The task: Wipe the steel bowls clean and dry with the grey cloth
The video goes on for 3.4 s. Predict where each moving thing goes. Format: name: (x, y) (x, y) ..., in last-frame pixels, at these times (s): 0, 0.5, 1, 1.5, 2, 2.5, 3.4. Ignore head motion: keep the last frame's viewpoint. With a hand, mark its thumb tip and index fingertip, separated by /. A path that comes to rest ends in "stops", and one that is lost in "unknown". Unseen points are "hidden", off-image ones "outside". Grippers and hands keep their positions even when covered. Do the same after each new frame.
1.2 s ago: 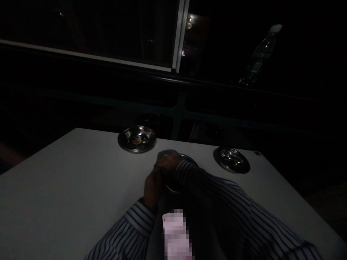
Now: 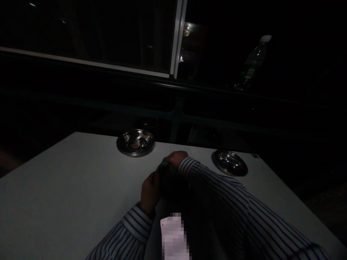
grey cloth: hidden (187, 162) (152, 171) (182, 163) (186, 164) (179, 164) (188, 172)
medium steel bowl: (175, 182) (176, 182) (168, 186) (178, 185) (177, 184) (174, 183) (174, 181)
left hand: (159, 172)/(163, 174) (162, 175)/(165, 173) (164, 180)/(165, 177) (170, 180)/(170, 175) (161, 173)/(166, 173) (159, 172)/(161, 171) (159, 172)/(161, 171)

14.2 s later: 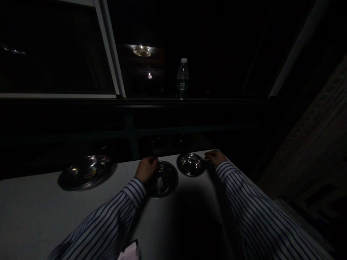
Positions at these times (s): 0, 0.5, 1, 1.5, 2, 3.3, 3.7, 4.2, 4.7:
small steel bowl: (191, 164) (190, 164) (193, 162) (186, 154) (166, 165) (161, 178) stops
right hand: (203, 154)/(203, 155) (203, 160)/(203, 161) (203, 158)/(203, 159) (199, 150)/(199, 150) (180, 157)/(181, 158) (173, 171)/(176, 171) (175, 174)/(177, 173) stops

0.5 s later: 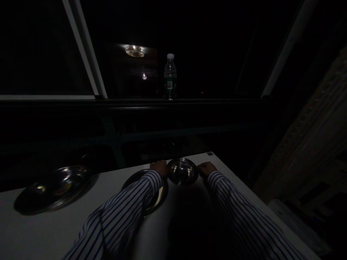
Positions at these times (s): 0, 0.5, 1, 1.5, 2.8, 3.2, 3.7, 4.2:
small steel bowl: (182, 171) (185, 169) (176, 161) (152, 176) (147, 191) stops
right hand: (196, 166)/(197, 167) (196, 164)/(196, 165) (191, 156)/(191, 156) (169, 165)/(170, 166) (162, 182)/(165, 180) (164, 185)/(167, 183) stops

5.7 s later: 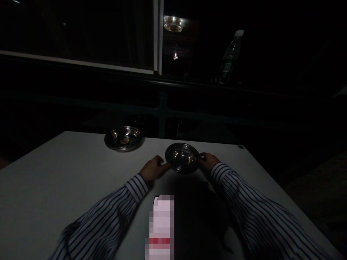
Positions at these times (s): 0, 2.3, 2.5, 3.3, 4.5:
grey cloth: (207, 211) (174, 157) (175, 156) hidden hidden
left hand: (171, 164)/(163, 164) (174, 157)/(167, 157) (174, 157)/(168, 157) (172, 156)/(167, 158) (174, 158)/(168, 156)
right hand: (197, 160)/(198, 157) (174, 160)/(173, 157) (175, 160)/(175, 158) unknown

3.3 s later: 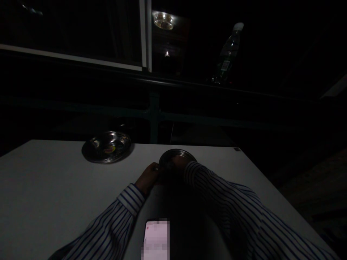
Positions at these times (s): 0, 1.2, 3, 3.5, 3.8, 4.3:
grey cloth: hidden hidden hidden (247, 174) (232, 184) (205, 240)
medium steel bowl: (177, 164) (178, 166) (207, 159) (213, 160) stops
small steel bowl: (177, 162) (178, 164) (207, 157) (213, 159) stops

